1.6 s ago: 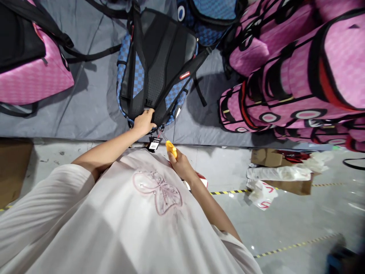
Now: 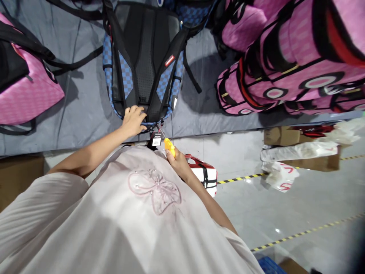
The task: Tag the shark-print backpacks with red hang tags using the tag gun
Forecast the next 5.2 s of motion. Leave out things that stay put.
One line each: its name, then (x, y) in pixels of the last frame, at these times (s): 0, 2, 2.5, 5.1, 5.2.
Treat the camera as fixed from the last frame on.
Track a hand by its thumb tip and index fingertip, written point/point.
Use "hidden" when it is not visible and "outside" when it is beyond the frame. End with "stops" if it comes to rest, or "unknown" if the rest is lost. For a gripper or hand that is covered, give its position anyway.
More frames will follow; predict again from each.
blue checkered shark backpack: (144, 65) (148, 76) (152, 74) (160, 76) (160, 79)
yellow tag gun: (169, 147) (166, 117) (164, 118) (183, 116) (181, 122)
left hand: (148, 124)/(149, 117) (162, 126)/(162, 128) (157, 131)/(154, 132) (149, 136)/(148, 129) (149, 136)/(148, 129)
right hand: (166, 150)/(165, 152) (168, 124)/(162, 112) (168, 125)/(162, 119) (180, 122)/(179, 115) unknown

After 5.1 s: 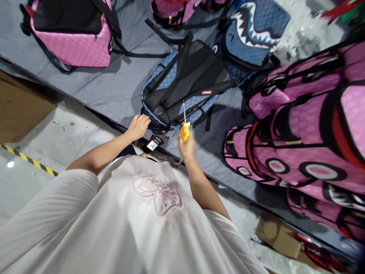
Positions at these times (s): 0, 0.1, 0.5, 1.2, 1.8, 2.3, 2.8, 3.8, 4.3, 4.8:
blue checkered shark backpack: (184, 85) (183, 88) (183, 84) (184, 82) (185, 79) (224, 46) (179, 108) (194, 105) (180, 99) (179, 99)
yellow tag gun: (185, 131) (180, 134) (160, 148) (160, 144) (155, 146) (191, 168) (190, 152) (186, 137) (156, 113) (149, 119)
left hand: (147, 128)/(151, 123) (147, 128)/(151, 124) (144, 127)/(151, 119) (152, 121)/(154, 119) (156, 120)/(168, 112) (188, 65)/(195, 43) (153, 143)/(149, 144) (204, 121)/(194, 122) (161, 96)/(160, 97) (147, 104)/(148, 100)

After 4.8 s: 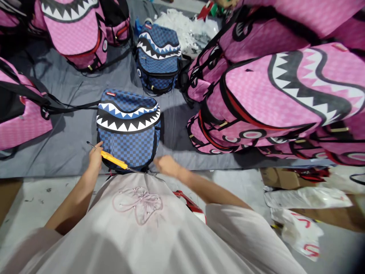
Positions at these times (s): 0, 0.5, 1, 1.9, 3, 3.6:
blue checkered shark backpack: (129, 129) (128, 132) (116, 139) (117, 143) (133, 146) (135, 136)
yellow tag gun: (113, 159) (110, 172) (121, 189) hidden (165, 179) (162, 166)
left hand: (103, 149)/(104, 143) (99, 163)/(99, 156) (112, 175)/(109, 177) (104, 178)/(102, 173) (123, 120)/(121, 115) (135, 120)/(130, 119)
right hand: (157, 162)/(157, 162) (157, 164)/(150, 161) (135, 172)/(137, 173) (100, 119)/(102, 108) (161, 186)/(159, 182) (158, 170)/(156, 168)

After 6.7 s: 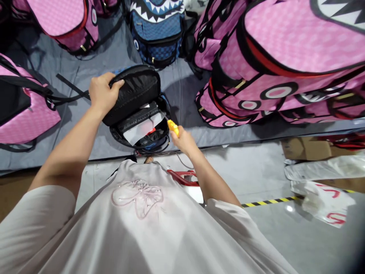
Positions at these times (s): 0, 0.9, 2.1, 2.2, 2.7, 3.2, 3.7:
blue checkered shark backpack: (137, 109) (133, 109) (148, 111) (145, 110) (134, 107) (130, 108) (133, 110)
yellow tag gun: hidden (175, 133) (173, 153) stops
left hand: (121, 80)/(118, 83) (126, 98)/(127, 90) (131, 105)/(130, 100) (129, 102)/(128, 95) (127, 96)/(125, 91) (123, 93)/(123, 88) (125, 88)/(125, 78)

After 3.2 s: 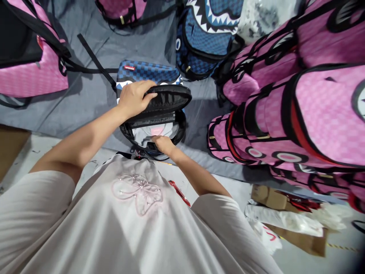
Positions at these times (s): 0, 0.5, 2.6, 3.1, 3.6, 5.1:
blue checkered shark backpack: (152, 108) (155, 113) hidden (160, 111) (160, 114) (154, 112)
left hand: (156, 94)/(156, 87) (160, 88)/(163, 77) unknown
right hand: (158, 142)/(154, 144) (163, 147)/(164, 147) unknown

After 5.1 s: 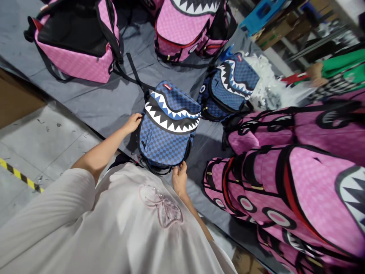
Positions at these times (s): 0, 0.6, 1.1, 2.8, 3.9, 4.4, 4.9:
blue checkered shark backpack: (168, 128) (168, 126) (169, 115) (170, 113) (234, 120) (207, 103) (216, 111)
left hand: (140, 120)/(143, 118) (135, 127)/(137, 129) (148, 150)/(146, 153) (134, 130)/(131, 133) (354, 31)/(305, 38) (296, 64)/(280, 43) (276, 82)/(262, 68)
right hand: (176, 166)/(182, 161) (142, 116)/(151, 103) (158, 94)/(160, 94) (191, 128)/(189, 129) (202, 156)/(201, 149) (207, 112)/(243, 97) (241, 135)/(272, 119)

